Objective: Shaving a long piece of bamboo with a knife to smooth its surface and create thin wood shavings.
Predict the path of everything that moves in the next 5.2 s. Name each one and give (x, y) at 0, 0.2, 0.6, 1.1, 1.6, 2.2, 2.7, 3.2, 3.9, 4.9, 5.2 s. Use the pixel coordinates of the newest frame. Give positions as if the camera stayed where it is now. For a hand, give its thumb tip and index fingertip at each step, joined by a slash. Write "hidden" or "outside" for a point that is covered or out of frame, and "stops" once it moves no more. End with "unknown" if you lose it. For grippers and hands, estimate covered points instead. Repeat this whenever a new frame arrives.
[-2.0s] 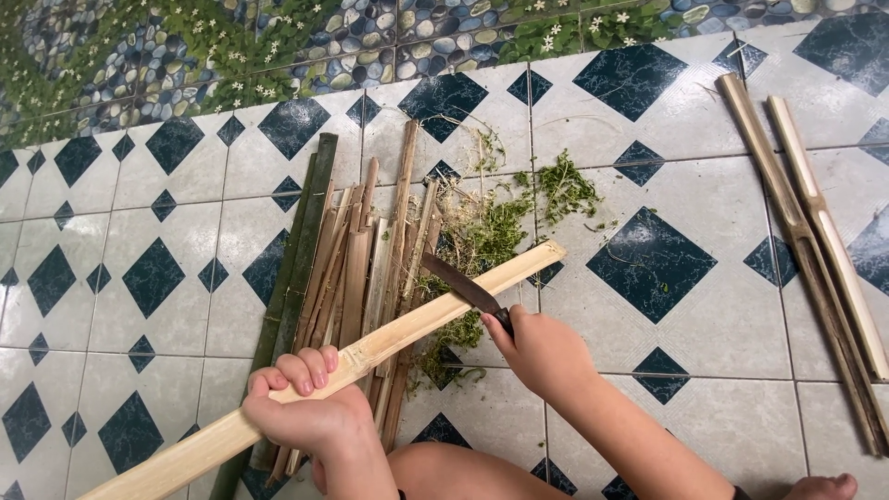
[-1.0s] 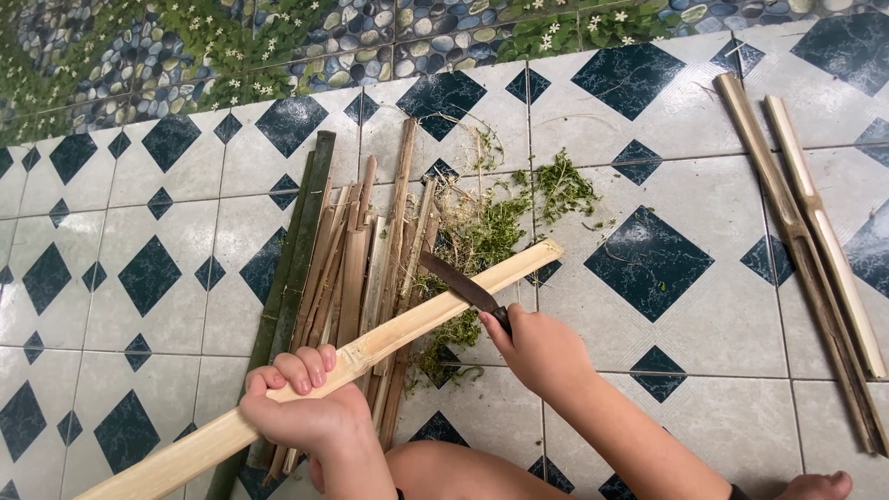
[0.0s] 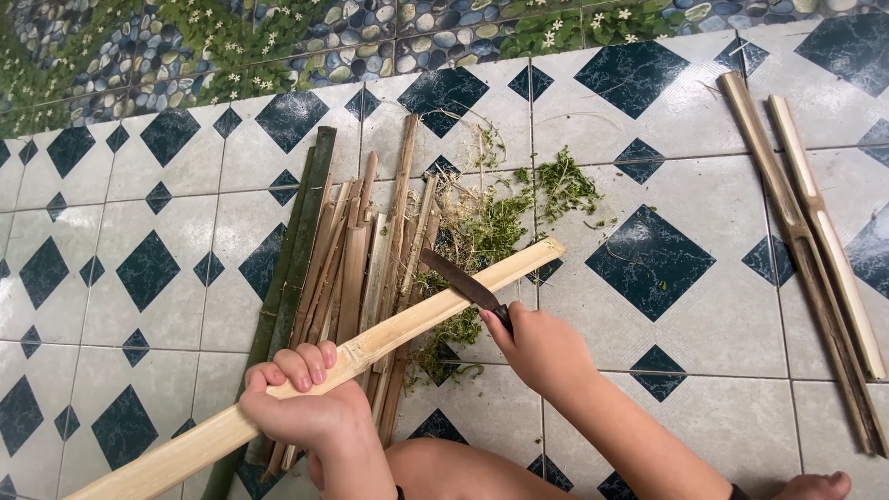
long pale bamboo strip: (346, 361) (345, 362) (347, 361) (347, 360) (350, 357) (350, 357) (349, 357) (349, 357) (354, 355) (321, 367) (327, 364)
knife with black handle: (472, 289) (472, 289) (473, 288) (472, 289) (475, 285) (474, 284) (475, 285) (475, 285) (479, 284) (433, 330) (433, 320)
left hand: (275, 373)/(282, 396) (275, 373)/(283, 398) (275, 372)/(284, 397) (275, 372)/(284, 395) (281, 370)/(287, 392) (280, 370)/(287, 391) (279, 370)/(286, 390) (279, 370)/(287, 390) (282, 367)/(292, 388) (247, 387)/(288, 398) (253, 387)/(292, 398)
right hand: (483, 316)/(514, 339) (483, 317)/(513, 340) (482, 316)/(513, 340) (484, 316)/(513, 339) (486, 315)/(515, 335) (485, 315)/(516, 337) (484, 316)/(514, 337) (484, 315)/(513, 336) (487, 314)/(517, 335) (460, 357)/(478, 376) (463, 345)/(478, 364)

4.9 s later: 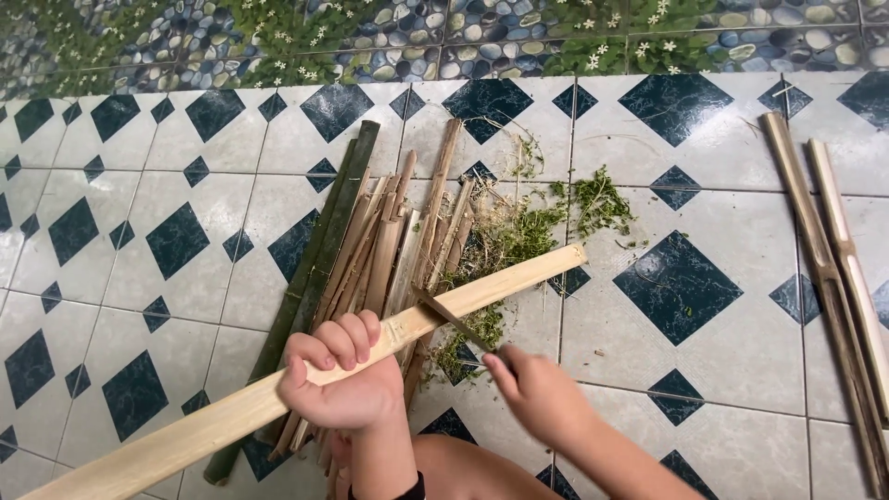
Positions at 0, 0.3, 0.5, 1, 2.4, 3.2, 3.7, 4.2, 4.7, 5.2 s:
knife with black handle: (463, 328) (463, 318) (471, 312) (494, 287) (498, 285) (491, 293) (516, 280) (516, 276) (476, 300) (478, 300)
left hand: (299, 357)/(334, 373) (305, 357)/(338, 374) (305, 364)/(336, 379) (307, 366)/(336, 383) (313, 365)/(332, 387) (304, 371)/(327, 392) (301, 373)/(326, 393) (307, 374)/(332, 389) (307, 368)/(326, 389) (313, 367)/(331, 388)
right hand: (487, 357)/(502, 378) (491, 345)/(502, 367) (487, 346)/(505, 369) (504, 323)/(517, 348) (510, 323)/(534, 334) (515, 317)/(531, 348) (523, 310)/(537, 338) (523, 311)/(540, 343) (501, 331)/(512, 349) (496, 330)/(516, 355)

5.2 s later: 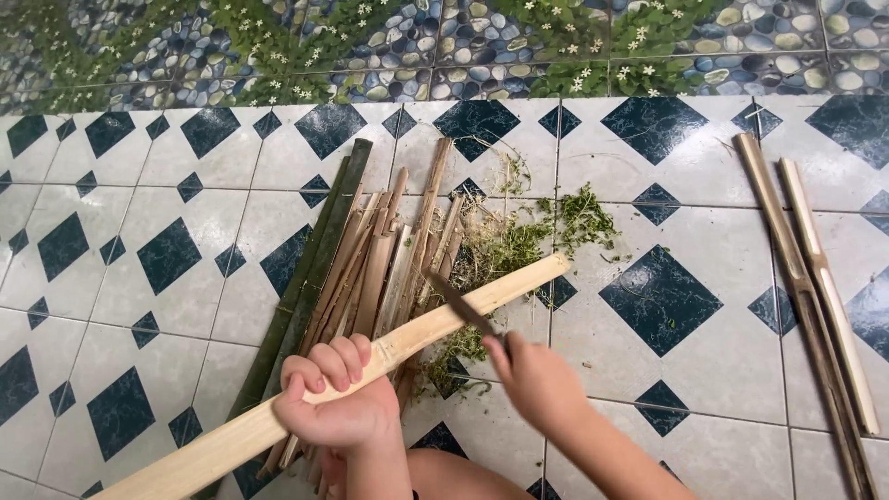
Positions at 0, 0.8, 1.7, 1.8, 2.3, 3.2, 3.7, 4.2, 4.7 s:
long pale bamboo strip: (360, 365) (358, 369) (374, 367) (375, 366) (373, 360) (314, 397) (335, 392) (347, 369) (335, 375)
knife with black handle: (468, 312) (521, 283) (502, 291) (474, 312) (512, 286) (566, 292) (531, 302) (530, 283) (546, 286)
left hand: (306, 378)/(323, 399) (309, 381)/(323, 403) (335, 397)/(338, 409) (336, 393)/(339, 406) (339, 379)/(341, 394) (349, 362)/(348, 390) (369, 363)/(364, 390) (379, 357)/(369, 371) (337, 367)/(333, 384)
right hand: (487, 342)/(506, 367) (521, 317)/(531, 345) (512, 323)/(515, 344) (497, 343)/(507, 368) (523, 318)/(534, 351) (594, 344)/(604, 346) (545, 356)/(562, 347) (539, 341)/(554, 344) (571, 341)/(573, 334)

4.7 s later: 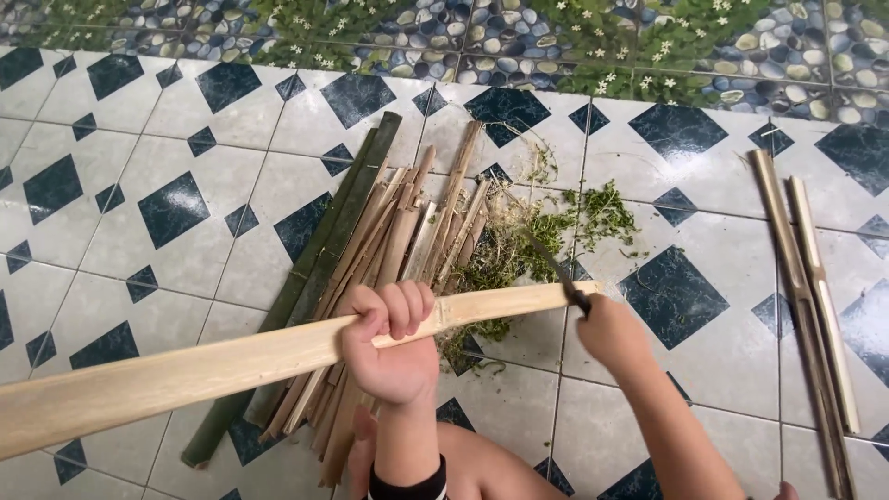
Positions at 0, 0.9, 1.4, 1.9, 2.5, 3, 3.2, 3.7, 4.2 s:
long pale bamboo strip: (382, 328) (379, 332) (385, 332) (378, 332) (400, 329) (415, 336) (423, 336) (423, 345) (445, 345)
knife with black handle: (561, 275) (504, 302) (560, 281) (554, 299) (582, 305) (601, 300) (593, 308) (595, 309) (555, 285)
left hand: (386, 320)/(377, 337) (353, 316)/(360, 339) (360, 320)/(363, 343) (353, 322)/(354, 350) (372, 342)/(372, 354) (388, 351)/(382, 359) (395, 353)/(387, 361) (395, 362)/(394, 373) (426, 366)/(418, 376)
right hand: (583, 329)/(582, 323) (538, 345)/(531, 351) (591, 336)/(575, 330) (598, 341)/(592, 346) (614, 345)/(606, 348) (638, 340)/(624, 339) (633, 341)/(623, 345) (629, 347)/(623, 352) (587, 309)/(601, 327)

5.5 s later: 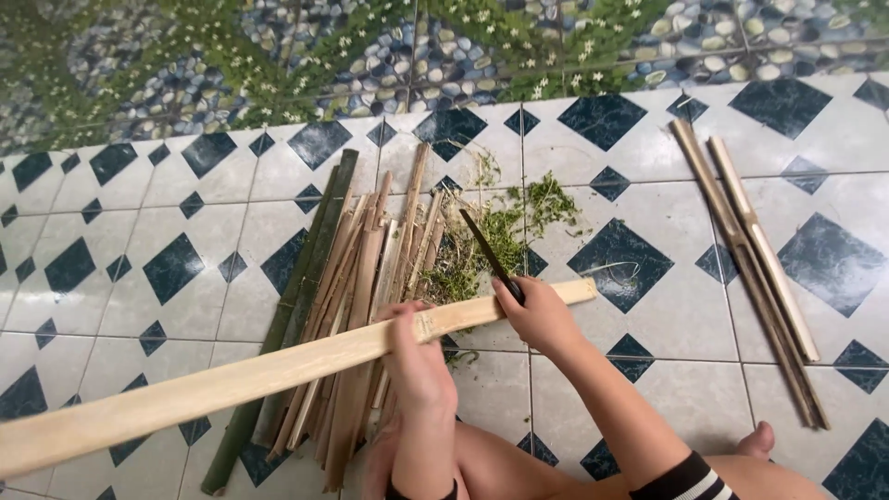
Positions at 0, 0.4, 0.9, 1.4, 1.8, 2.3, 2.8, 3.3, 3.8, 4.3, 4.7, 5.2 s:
long pale bamboo strip: (382, 339) (487, 382) (492, 387) (494, 380) (491, 367) stops
knife with black handle: (493, 258) (644, 332) (608, 362) (587, 366) (579, 366) stops
left hand: (414, 312)/(414, 314) (532, 403)/(531, 402) (475, 379)/(485, 378) (457, 380)/(471, 387) unknown
right hand: (491, 283)/(500, 308) (619, 328)/(640, 365) (608, 389)/(626, 420) (583, 392)/(614, 407) (574, 392)/(606, 397) (605, 412)/(603, 388) (609, 412)/(604, 393) (607, 411)/(608, 400) (607, 411)/(606, 399) (607, 411)/(605, 400) (606, 415)/(604, 399) (606, 414)/(604, 391)

